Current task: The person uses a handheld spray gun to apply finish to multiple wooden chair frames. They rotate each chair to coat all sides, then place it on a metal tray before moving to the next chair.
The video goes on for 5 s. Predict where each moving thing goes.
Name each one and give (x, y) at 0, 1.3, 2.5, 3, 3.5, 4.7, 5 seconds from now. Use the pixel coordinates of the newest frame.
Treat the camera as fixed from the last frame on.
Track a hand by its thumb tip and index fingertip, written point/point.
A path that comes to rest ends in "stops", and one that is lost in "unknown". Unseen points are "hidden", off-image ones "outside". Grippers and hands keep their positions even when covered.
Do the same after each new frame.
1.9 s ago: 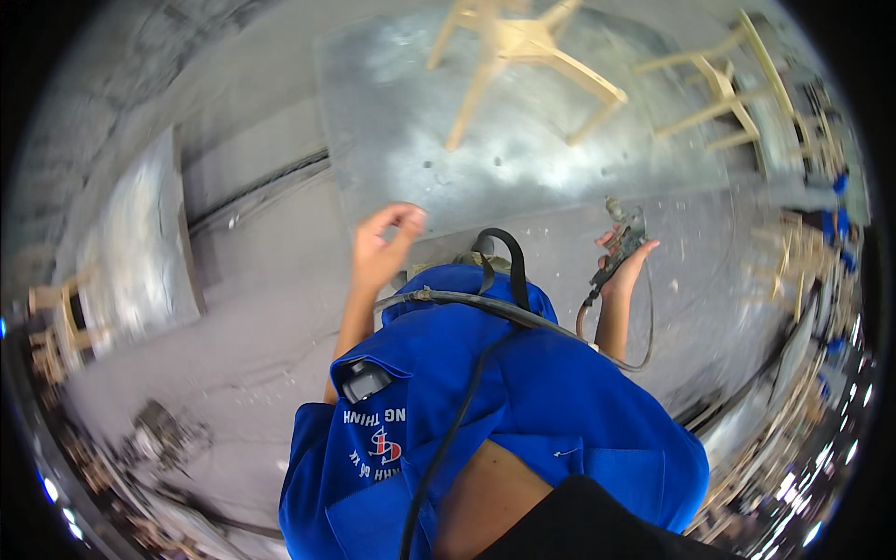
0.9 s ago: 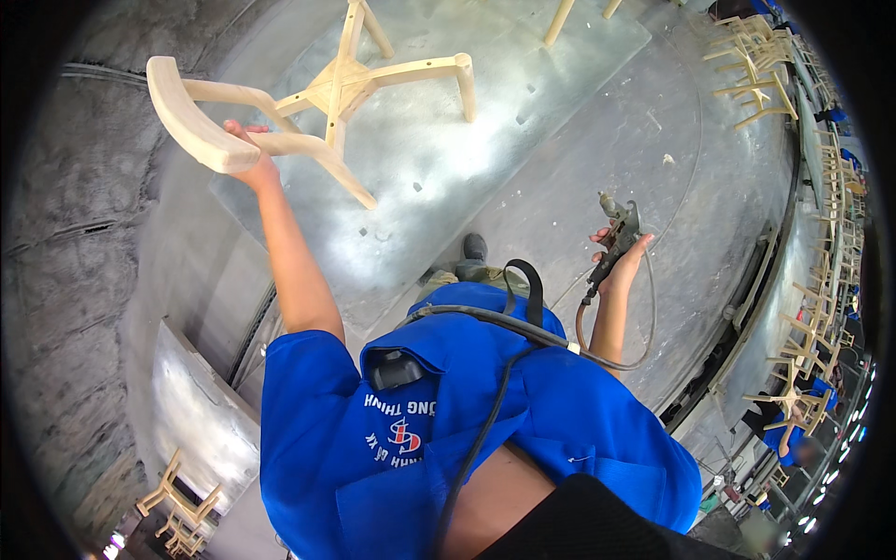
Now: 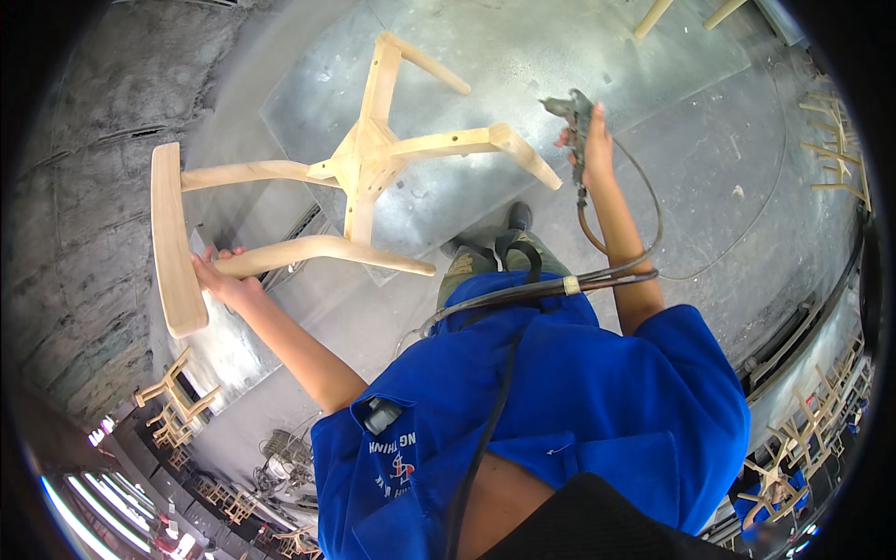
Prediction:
light wooden chair frame: (364, 161) (330, 166) (329, 202) (326, 228) (346, 168) (328, 206) (341, 163)
metal spray gun: (575, 123) (461, 298) (375, 297) (476, 245) (446, 194) (483, 125) (571, 105)
paired grey and brown spray hoses: (567, 284) (473, 404) (449, 398) (518, 347) (479, 299) (512, 323) (566, 286)
left hand: (191, 256)/(209, 251) (185, 164)/(188, 162) (186, 205)/(190, 190) (160, 244)/(165, 207) (138, 191)/(148, 167) (154, 238)/(175, 210) (143, 216)/(162, 196)
right hand: (601, 104)/(566, 119) (481, 313)/(460, 301) (408, 344)/(381, 285) (487, 246)/(479, 245) (472, 173)/(439, 193) (497, 98)/(471, 115) (592, 86)/(566, 97)

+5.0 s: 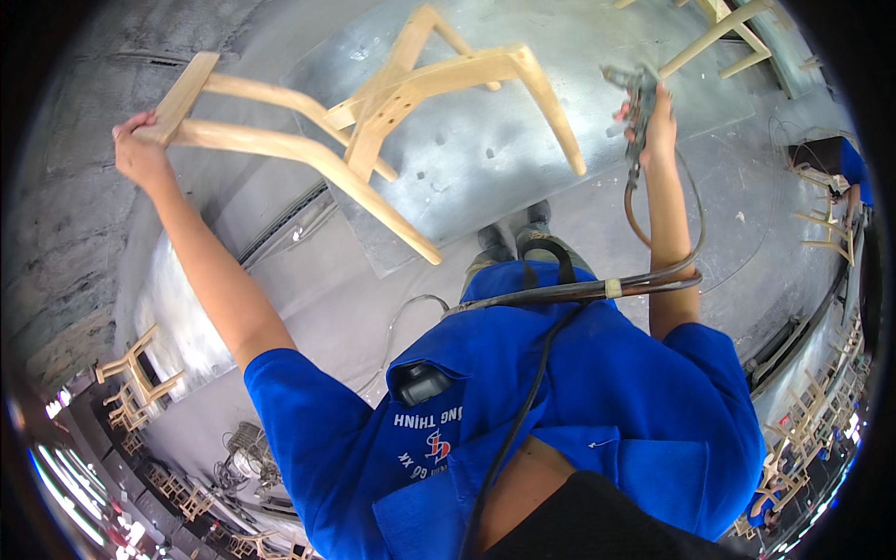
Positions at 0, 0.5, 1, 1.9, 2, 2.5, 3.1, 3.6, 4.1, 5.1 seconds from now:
light wooden chair frame: (381, 105) (425, 51) (479, 29) (531, 48) (507, 45) (411, 44) (357, 57) (356, 53) (369, 29) (365, 33)
metal spray gun: (637, 101) (686, 168) (735, 93) (638, 47) (611, 34) (635, 116) (440, 82) (504, 141) (506, 68) (505, 92)
paired grey and brown spray hoses: (609, 288) (629, 278) (691, 271) (671, 236) (648, 225) (648, 244) (545, 227) (560, 270) (560, 205) (579, 254)
left hand: (120, 131)/(148, 113) (333, 71)/(319, 69) (412, 46)/(380, 5) unknown
right hand: (663, 86)/(632, 92) (713, 151)/(682, 150) (766, 91)/(712, 74) (656, 43)/(628, 53) (627, 27)/(602, 40) (639, 108)/(628, 124) (451, 67)/(439, 88) (502, 130)/(496, 146) (515, 83)/(504, 77) (517, 89)/(506, 87)

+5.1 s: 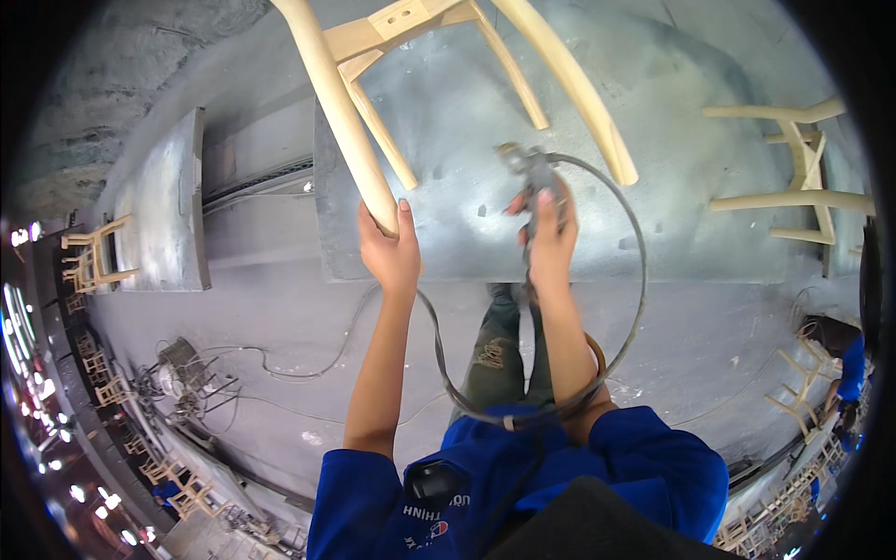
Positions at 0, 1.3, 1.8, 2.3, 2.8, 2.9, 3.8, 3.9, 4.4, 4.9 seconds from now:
light wooden chair frame: (399, 20) (391, 66) (395, 92) (402, 92) (413, 87) (415, 87) (489, 192) (504, 167) (553, 91) (543, 93)
metal spray gun: (535, 176) hidden hidden hidden hidden hidden (725, 321) (712, 341) (806, 356) (679, 306)
paired grey and brown spray hoses: (510, 421) (586, 479) outside hidden hidden hidden (667, 430) (666, 430) (670, 467) (618, 390)
left hand: (404, 205)/(374, 197) (433, 266)/(417, 247) (444, 277)/(434, 260) (444, 274)/(432, 259) (442, 276)/(431, 261) (441, 275)/(431, 262) (451, 278)/(437, 259) (465, 270)/(453, 252) (512, 211)/(503, 202) (470, 383)/(465, 398)

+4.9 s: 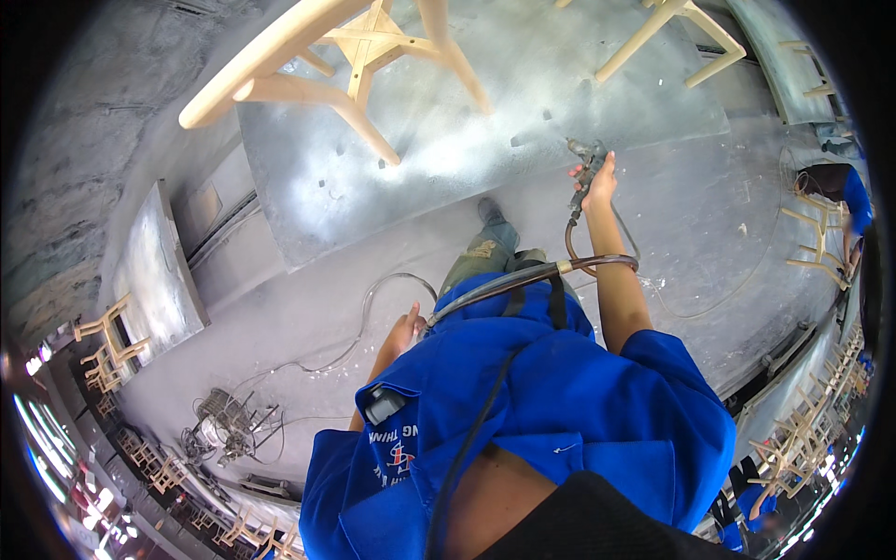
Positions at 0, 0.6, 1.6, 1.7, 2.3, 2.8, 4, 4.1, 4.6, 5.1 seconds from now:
light wooden chair frame: (370, 42) (370, 42) (370, 42) (370, 42) (370, 42) (370, 42) (368, 41) (364, 42) (370, 104) (427, 44)
metal spray gun: (588, 165) (501, 185) (414, 219) (385, 204) (232, 251) (81, 285) (479, 159) (508, 166) (590, 247) (753, 206)
paired grey and brown spray hoses: (560, 267) (520, 334) (418, 346) (413, 297) (341, 445) (239, 465) (464, 368) (474, 365) (548, 349) (575, 362)
left hand: (416, 307)/(425, 328) (363, 348)/(385, 371) (274, 300)/(296, 325) (263, 303)/(285, 326) (280, 259)/(300, 282) (250, 289)/(278, 317) (195, 126)/(227, 91) (188, 121)/(220, 86) (346, 225)/(298, 185) (569, 39)/(549, 14)
right hand: (613, 151)/(587, 158) (530, 174)/(500, 182) (420, 208)/(417, 211) (377, 205)/(388, 202) (267, 277)/(211, 248) (40, 317)/(83, 255) (470, 179)/(488, 144) (497, 181)/(516, 150) (615, 239)/(580, 235) (755, 233)/(725, 182)

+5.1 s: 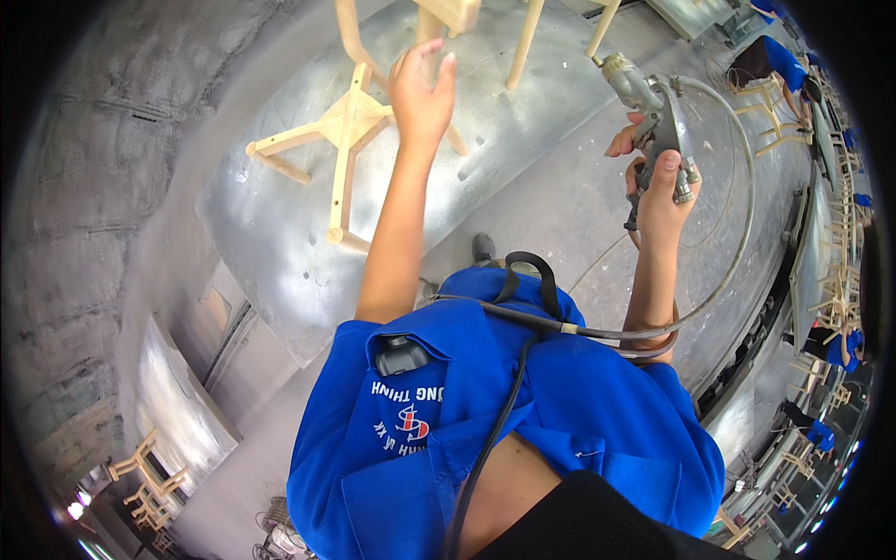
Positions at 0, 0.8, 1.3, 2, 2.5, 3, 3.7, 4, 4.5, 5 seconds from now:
metal spray gun: (652, 123) (531, 130) (529, 163) (483, 209) (460, 244) (436, 225) (404, 182) (428, 150) (454, 182) (383, 79)
paired grey and brown spray hoses: (567, 328) (557, 282) (552, 276) (512, 325) (500, 312) (478, 291) (455, 262) (424, 252) (451, 275) (471, 279)
left hand: (458, 69)/(435, 55) (403, 325)/(413, 336) (384, 308)/(407, 331) (361, 301)/(374, 329) (361, 310)/(373, 335) (361, 320)/(381, 336) (352, 307)/(372, 324) (330, 286)/(352, 304) (326, 277)/(347, 293) (361, 270)/(386, 281)
right hand: (660, 143)/(624, 119) (549, 112)/(525, 133) (540, 143)/(523, 162) (508, 190)/(477, 209) (469, 221)/(452, 246) (443, 206)/(432, 228) (418, 163)/(399, 183) (455, 153)/(422, 149) (465, 169)/(451, 178) (395, 104)/(392, 76)

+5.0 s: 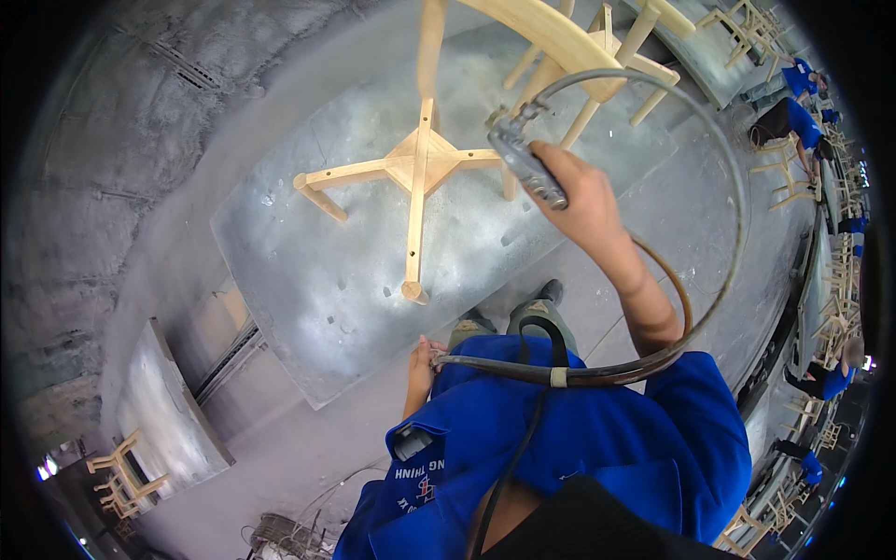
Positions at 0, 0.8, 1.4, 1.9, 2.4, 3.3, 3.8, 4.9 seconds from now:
light wooden chair frame: (421, 160) (421, 164) (411, 217) (416, 175) stops
metal spray gun: (522, 154) (597, 247) (610, 212) (590, 87) (543, 150) (587, 158) (553, 168) (625, 296)
paired grey and brown spray hoses: (559, 377) (614, 362) (649, 312) (652, 271) (580, 331) (585, 339) (577, 266) (615, 394)
left hand: (416, 338)/(440, 351) (428, 263)/(426, 268) (478, 280)/(479, 289) (497, 303)/(496, 315) (412, 368)/(433, 377) (441, 332)/(445, 339) (473, 370)/(476, 385) (518, 395)/(508, 399)
right hand: (530, 188)/(534, 153) (597, 253)/(588, 265) (632, 195)/(603, 217) (629, 73)/(579, 82) (591, 127)/(528, 140) (622, 148)/(569, 151) (569, 149)/(544, 163) (654, 287)/(617, 284)

